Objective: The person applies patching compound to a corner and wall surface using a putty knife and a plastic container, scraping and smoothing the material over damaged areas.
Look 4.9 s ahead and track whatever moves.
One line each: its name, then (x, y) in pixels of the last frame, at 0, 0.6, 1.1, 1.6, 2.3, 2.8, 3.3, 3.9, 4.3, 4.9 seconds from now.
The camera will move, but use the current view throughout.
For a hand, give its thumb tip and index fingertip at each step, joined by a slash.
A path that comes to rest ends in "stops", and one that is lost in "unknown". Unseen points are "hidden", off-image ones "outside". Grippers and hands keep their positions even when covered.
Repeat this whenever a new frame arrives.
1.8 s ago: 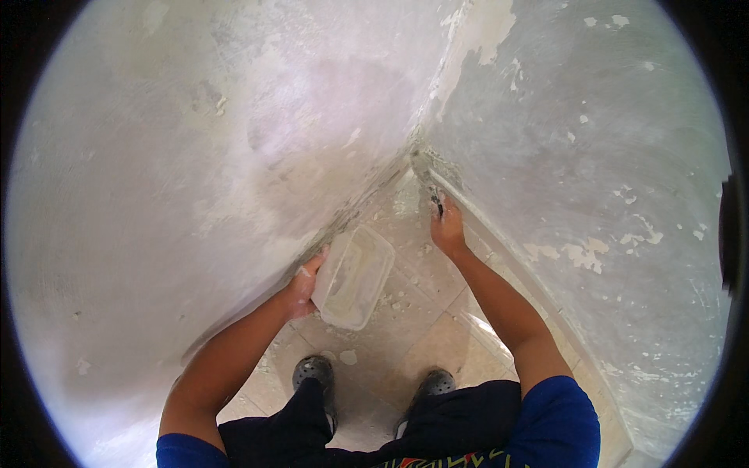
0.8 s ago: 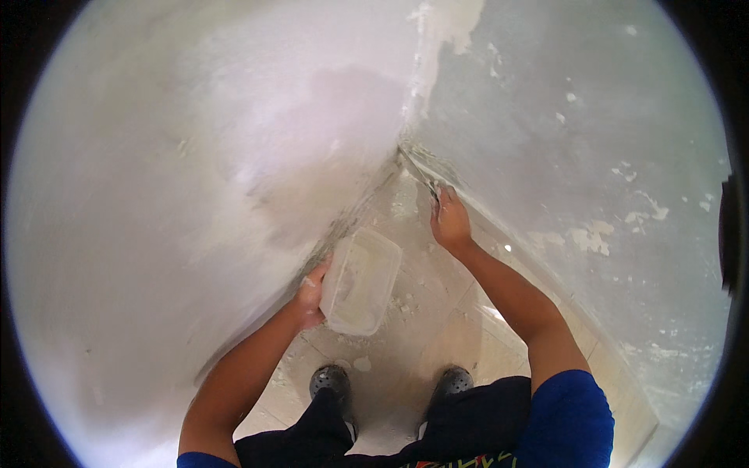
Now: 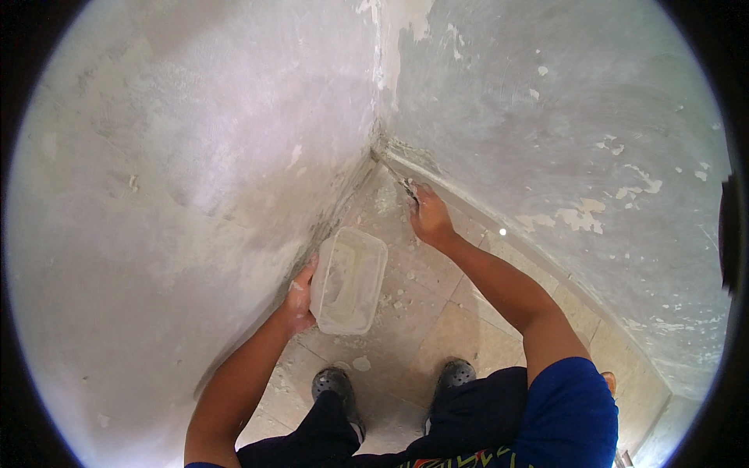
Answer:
translucent plastic container: (350, 281) (350, 279) (350, 278) (355, 273) (361, 279) (360, 274) (362, 235) (350, 233) (352, 234) (356, 218)
putty knife with black and red handle: (406, 184) (409, 186) (415, 177) (410, 184) (408, 187) (410, 199) (462, 195) (446, 238) (403, 266) (397, 281)
right hand: (416, 204)/(414, 183) (419, 201)/(415, 183) (420, 197)/(419, 178) (416, 198)/(414, 183) (416, 206)/(412, 183) (421, 216)/(414, 196) (480, 212)/(467, 205) (475, 265)/(465, 241) (432, 296)/(422, 267) (417, 298)/(403, 277)

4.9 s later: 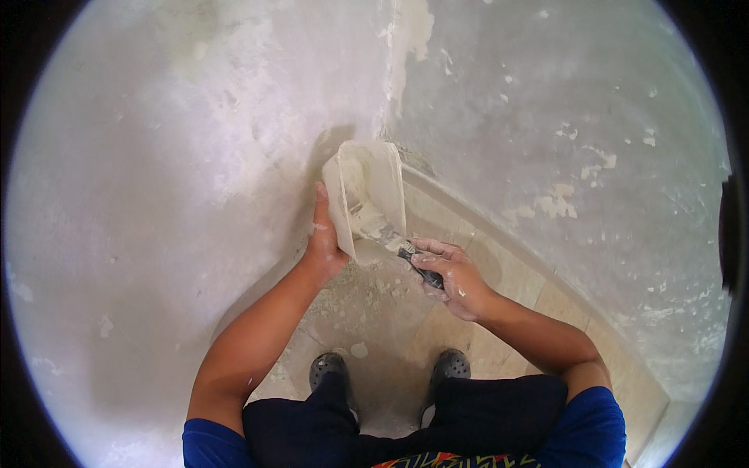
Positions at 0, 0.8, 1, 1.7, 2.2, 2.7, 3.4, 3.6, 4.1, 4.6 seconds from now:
translucent plastic container: (365, 199) (353, 240) (350, 250) (346, 283) (343, 285) (352, 281) (352, 284) (351, 283) (355, 277) (348, 278)
putty knife with black and red handle: (399, 246) (412, 193) (405, 192) (398, 186) (393, 182) (413, 179) (403, 192) (398, 189) (416, 179) (410, 180)
left hand: (316, 183)/(358, 183) (311, 221)/(352, 218) (311, 230)/(348, 229) (307, 263)/(346, 266) (308, 264)/(344, 270) (316, 260)/(351, 267) (316, 262)/(350, 269) (315, 262)/(348, 270) (320, 254)/(354, 262) (312, 256)/(347, 263)
right hand: (417, 258)/(404, 245) (414, 199)/(414, 206) (405, 194)/(402, 198) (387, 198)/(397, 191) (387, 201)/(399, 194) (410, 194)/(414, 194) (399, 203)/(405, 201) (397, 199)/(402, 200) (410, 185)/(417, 191) (407, 184)/(415, 185)

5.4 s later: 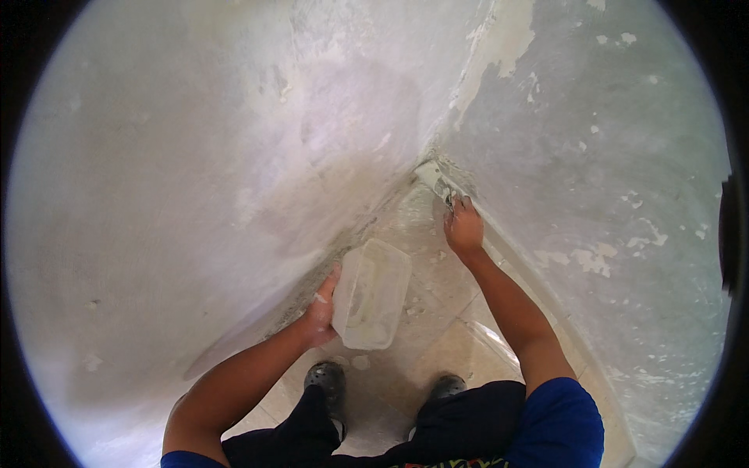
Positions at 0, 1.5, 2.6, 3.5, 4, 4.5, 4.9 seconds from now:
translucent plastic container: (371, 294) (376, 293) (382, 288) (399, 266) (398, 279) stops
putty knife with black and red handle: (445, 191) (462, 192) (436, 210) (436, 291) (433, 297) stops
left hand: (337, 264)/(371, 275) (344, 262)/(378, 273) (349, 259)/(381, 269) (381, 245)/(414, 252) (382, 264)/(410, 273) (387, 266)/(414, 277) (383, 266)/(408, 278)
right hand: (449, 215)/(455, 196) (468, 202)/(471, 195) (432, 212)/(431, 218) (455, 311)/(452, 283) (469, 241)/(434, 237) (453, 243)/(421, 239) (453, 251)/(427, 237)

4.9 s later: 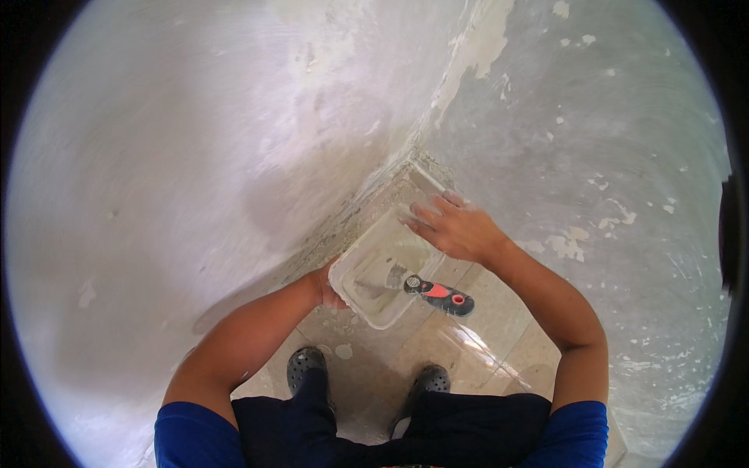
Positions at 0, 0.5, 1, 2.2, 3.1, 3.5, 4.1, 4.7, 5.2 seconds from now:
translucent plastic container: (385, 267) (382, 271) (368, 277) (379, 268) (371, 277) stops
putty knife with black and red handle: (414, 284) (409, 284) (396, 288) (410, 279) (401, 288) (401, 289) (405, 287) stops
left hand: (367, 252)/(390, 264) (367, 257)/(386, 269) (351, 262)/(373, 271) (359, 251)/(383, 263) (350, 260)/(372, 272) (347, 260)/(370, 275) (354, 253)/(377, 270) stops
right hand: (433, 235)/(409, 222) (432, 223)/(419, 201) (411, 194)/(409, 170) (403, 223)/(405, 215) (410, 179)/(412, 170) (406, 191)/(416, 171) (413, 196)/(415, 176) (407, 197)/(412, 172) (408, 199)/(411, 176)

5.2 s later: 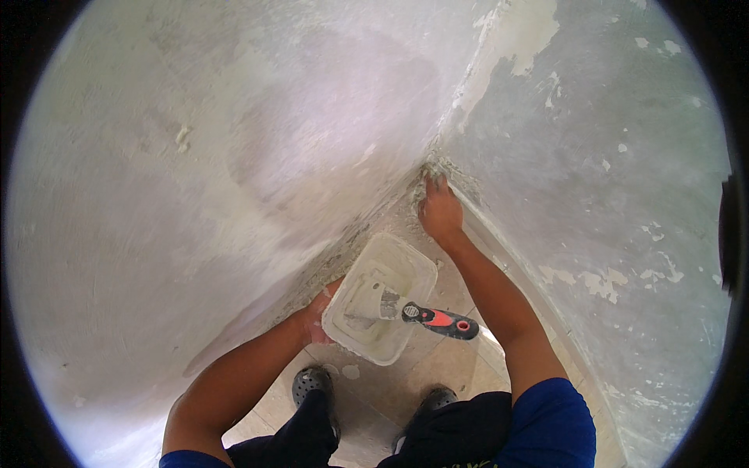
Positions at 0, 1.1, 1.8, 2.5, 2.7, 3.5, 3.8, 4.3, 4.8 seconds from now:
translucent plastic container: (379, 298) (380, 297) (378, 295) (382, 289) (387, 289) (388, 286) (398, 270) (406, 273) (405, 266)
putty knife with black and red handle: (413, 312) (415, 312) (412, 310) (415, 307) (419, 307) (420, 302) (432, 283) (442, 283) (441, 275)
left hand: (352, 276)/(381, 289) (354, 273)/(385, 289) (352, 270)/(384, 286) (354, 264)/(388, 275) (357, 264)/(389, 272) (366, 257)/(399, 263) (364, 244)/(408, 251) (364, 242)/(415, 244) (362, 240)/(413, 242)
right hand: (425, 202)/(430, 175) (433, 201)/(434, 171) (430, 197)/(427, 171) (444, 207)/(442, 174) (443, 198)/(441, 170) (457, 261)/(448, 241) (418, 365)/(407, 325) (398, 352)/(391, 300) (394, 354)/(374, 301)

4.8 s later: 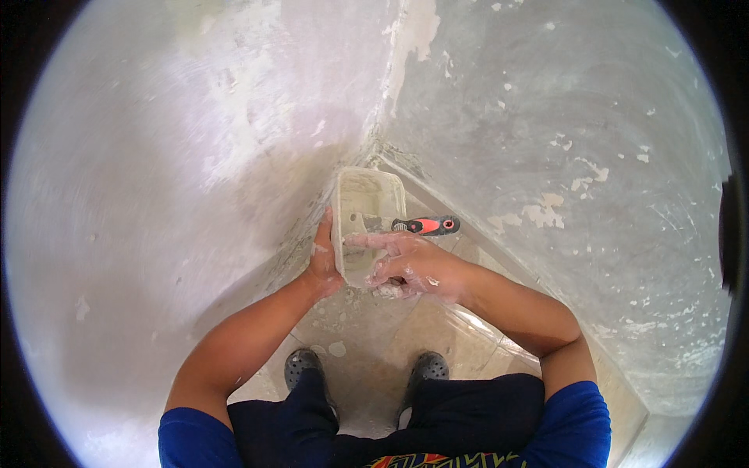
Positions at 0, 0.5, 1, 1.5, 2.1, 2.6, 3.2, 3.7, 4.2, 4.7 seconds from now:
translucent plastic container: (369, 225) (354, 244) (339, 256) (347, 260) (345, 258) (343, 257) (341, 256) (342, 257) (354, 247) (361, 239)
putty knife with black and red handle: (400, 227) (385, 252) (368, 262) (379, 267) (378, 265) (375, 264) (372, 262) (374, 264) (384, 257) (387, 250)
left hand: (331, 205)/(372, 207) (324, 221)/(363, 221) (306, 235)/(341, 239) stops
right hand: (372, 275)/(348, 245) (431, 198)/(404, 170) (390, 189)/(386, 166) (390, 183)/(385, 171) (388, 185)/(379, 165) (390, 180)/(382, 160) (387, 184)/(380, 185) (388, 177)/(383, 170) (468, 218)/(463, 199) (430, 255)/(441, 237)

